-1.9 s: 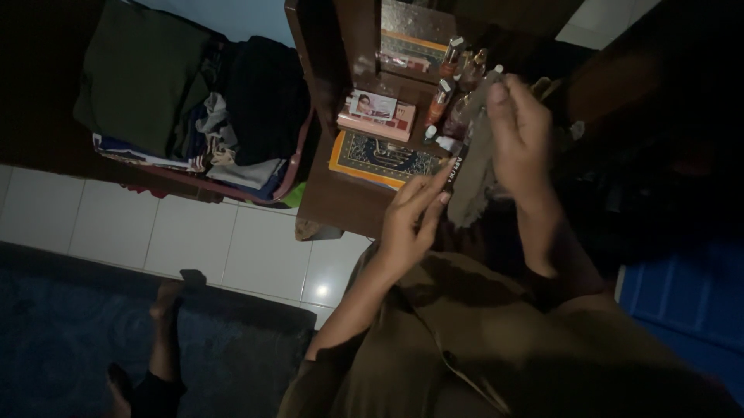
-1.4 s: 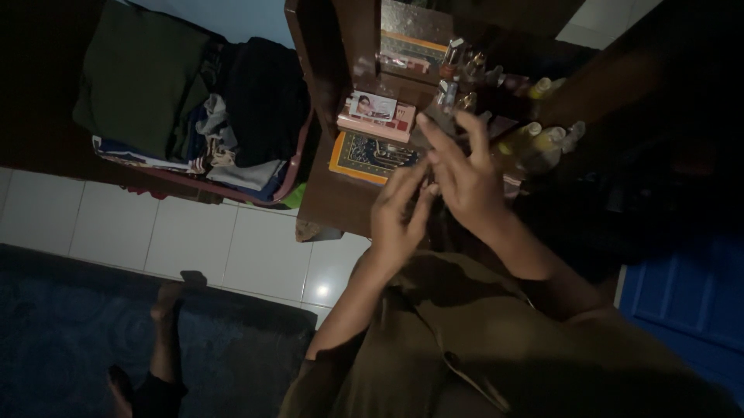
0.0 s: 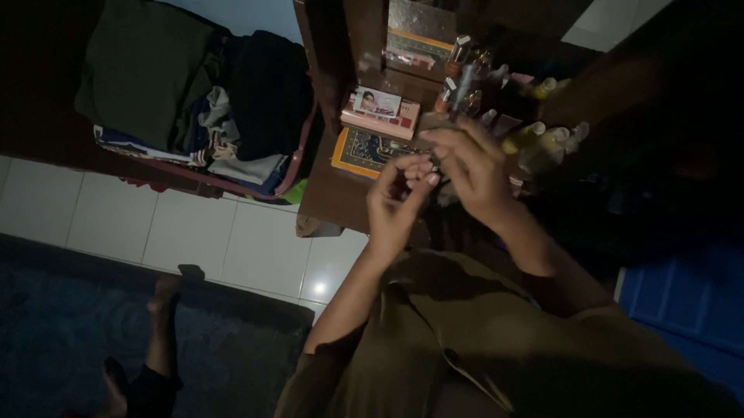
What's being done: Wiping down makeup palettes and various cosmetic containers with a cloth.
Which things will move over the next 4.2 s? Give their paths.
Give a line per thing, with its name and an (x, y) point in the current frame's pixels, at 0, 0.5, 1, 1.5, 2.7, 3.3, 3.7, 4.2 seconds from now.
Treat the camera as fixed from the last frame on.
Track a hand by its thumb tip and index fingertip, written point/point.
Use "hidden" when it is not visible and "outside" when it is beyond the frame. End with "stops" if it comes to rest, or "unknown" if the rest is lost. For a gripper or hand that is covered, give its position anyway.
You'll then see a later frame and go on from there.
grey-brown wiping cloth: (439, 130) (428, 157) (434, 141) (442, 191) (414, 192) (416, 188) (398, 187) (399, 196)
black cosmetic pencil with clear cap: (453, 114) (460, 99) (459, 95) (448, 98) (360, 119) (380, 109) (382, 100) (390, 98)
left hand: (432, 178)/(427, 157) (431, 182)/(436, 173) (431, 180)/(429, 166) (422, 171)/(406, 147) (355, 118)/(359, 115) (375, 107)/(377, 106) (377, 98)/(376, 101) (380, 95)/(378, 99)
right hand: (438, 144)/(427, 130) (439, 148)/(430, 141) (438, 142)/(428, 135) (437, 164)/(432, 161) (399, 154)/(392, 110) (388, 142)/(381, 119) (395, 179)/(394, 146) (395, 192)/(393, 164)

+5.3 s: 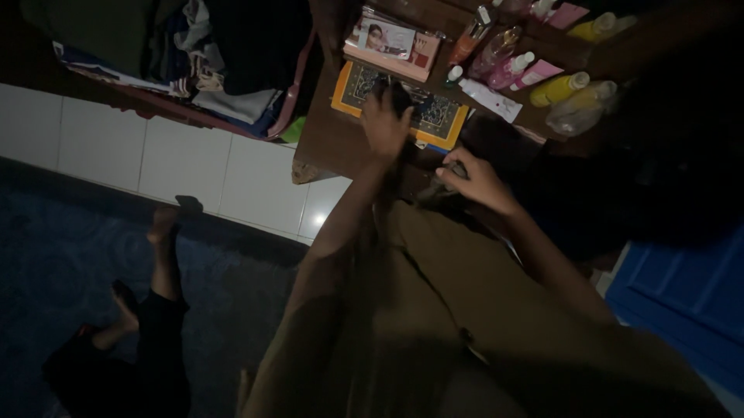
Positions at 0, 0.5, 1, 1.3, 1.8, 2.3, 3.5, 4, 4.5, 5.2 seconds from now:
grey-brown wiping cloth: (444, 181) (445, 184) (443, 186) (444, 184) (432, 176) (435, 146) (451, 155) (459, 127) (442, 128) (426, 135)
brown cosmetic pencil with clear cap: hidden hidden (423, 98) (406, 103) (388, 114) (396, 144) (446, 152) (453, 147) (453, 150) (447, 120)
left hand: (408, 106)/(389, 87) (433, 130)/(438, 120) (429, 125)/(431, 117) (423, 123)/(412, 118) (393, 132)/(386, 123) (395, 185)/(393, 171) (437, 209)/(449, 202) (429, 207)/(435, 188) (435, 204)/(443, 190) (429, 186)/(425, 164)
right hand: (439, 171)/(446, 159) (440, 177)/(447, 168) (438, 179)/(446, 170) (438, 177)/(444, 167) (435, 193)/(434, 153) (447, 147)/(437, 135) (461, 135)/(455, 137) (471, 83)/(476, 76) (454, 97)/(465, 81) (435, 131)/(474, 79)

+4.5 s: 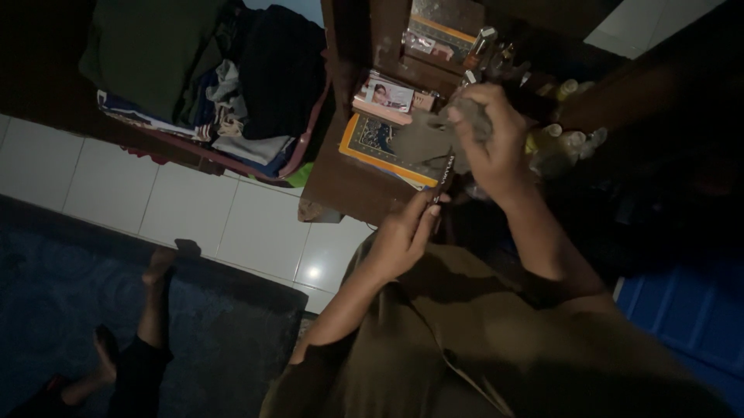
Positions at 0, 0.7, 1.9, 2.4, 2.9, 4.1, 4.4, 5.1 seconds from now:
grey-brown wiping cloth: (442, 135) (428, 139) (409, 151) (424, 145) (438, 124) (439, 171) (437, 154) (442, 156)
brown cosmetic pencil with clear cap: (451, 157) (446, 131) (441, 125) (446, 119) (451, 124) (349, 117) (364, 110) (442, 116)
left hand: (435, 208)/(442, 197) (430, 189)/(427, 172) (426, 184)/(436, 176) (437, 188)/(437, 182) (439, 192)/(446, 186) (376, 130)/(370, 119) (391, 140)/(388, 120) (432, 172)/(430, 153)
right hand: (451, 110)/(461, 98) (436, 137)/(467, 94) (435, 153)/(435, 129) (440, 145)/(442, 115) (457, 119)/(441, 102) (466, 128)/(433, 136) (431, 163)/(420, 145) (428, 140)/(422, 111)

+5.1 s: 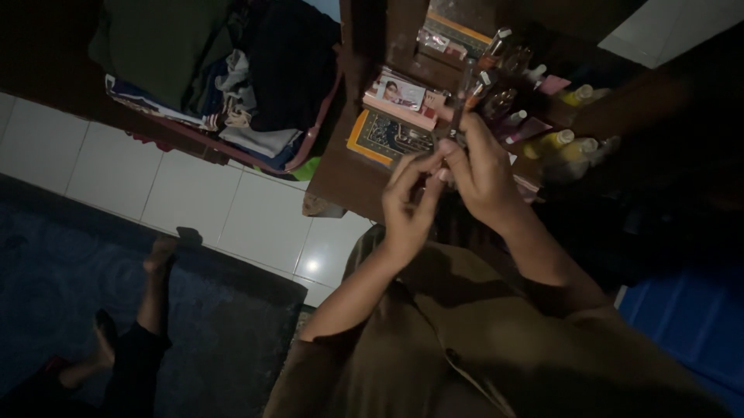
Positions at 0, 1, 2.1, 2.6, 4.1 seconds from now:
grey-brown wiping cloth: (456, 157) (442, 150) (463, 120) (448, 126) (476, 129)
brown cosmetic pencil with clear cap: (457, 116) (440, 118) (468, 132) (459, 133) (493, 93)
left hand: (444, 173)/(443, 153) (423, 170)/(423, 155) (439, 180)/(442, 165) (440, 172)/(442, 159) (450, 166)/(442, 155)
right hand: (443, 141)/(437, 111) (423, 163)/(429, 141) (466, 93)/(482, 74) (479, 107)/(464, 108) (482, 103)/(481, 96)

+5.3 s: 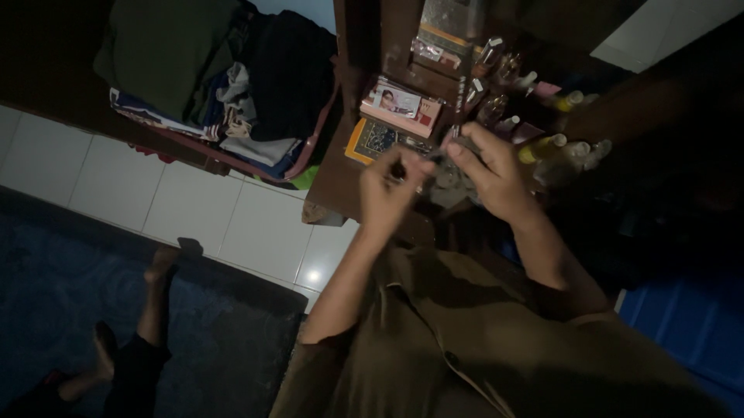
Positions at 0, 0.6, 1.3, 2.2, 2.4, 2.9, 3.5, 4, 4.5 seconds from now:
grey-brown wiping cloth: (453, 180) (442, 198) (459, 174) (459, 179) (446, 203) (442, 204) (443, 204) (433, 215) (444, 148)
brown cosmetic pencil with clear cap: (460, 99) (389, 102) (413, 151) (384, 136) (346, 114) (346, 118) (379, 121) (385, 105) (415, 107)
left hand: (435, 169)/(421, 172) (402, 121)/(405, 111) (432, 157)/(431, 150) (380, 126)/(400, 111) (340, 106)/(352, 92) (343, 115)/(359, 97) (394, 136)/(430, 134) (416, 151)/(426, 135) (425, 161)/(419, 130)
right hand: (452, 146)/(445, 147) (441, 170)/(436, 177) (486, 116)/(470, 138) (474, 125)/(463, 127) (442, 169)/(428, 167) (437, 169)/(423, 172) (443, 168)/(434, 171) (443, 161)/(427, 166) (431, 174)/(431, 127)

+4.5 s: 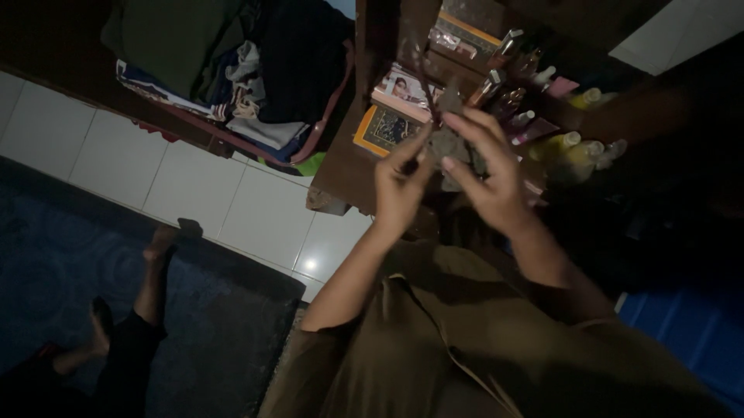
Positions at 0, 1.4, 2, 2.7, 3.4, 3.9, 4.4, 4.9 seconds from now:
grey-brown wiping cloth: (456, 142) (471, 114) (484, 124) (468, 127) (493, 118) (471, 132) (456, 138) (453, 175)
brown cosmetic pencil with clear cap: (428, 99) (474, 130) (503, 101) (493, 84) (533, 85) (513, 94) (479, 86) (432, 101)
left hand: (435, 155)/(430, 123) (462, 180)/(461, 153) (469, 185)/(464, 172) (462, 179)/(461, 167) (456, 176)/(458, 161) (459, 172)/(456, 158) (448, 166)/(444, 164) (439, 132)/(441, 108)
right hand: (441, 168)/(444, 120) (491, 105)/(490, 80) (507, 103)/(503, 87) (491, 104)/(488, 91) (534, 94)/(533, 75) (502, 117)/(500, 97) (469, 140)/(467, 121) (453, 155)/(451, 151)

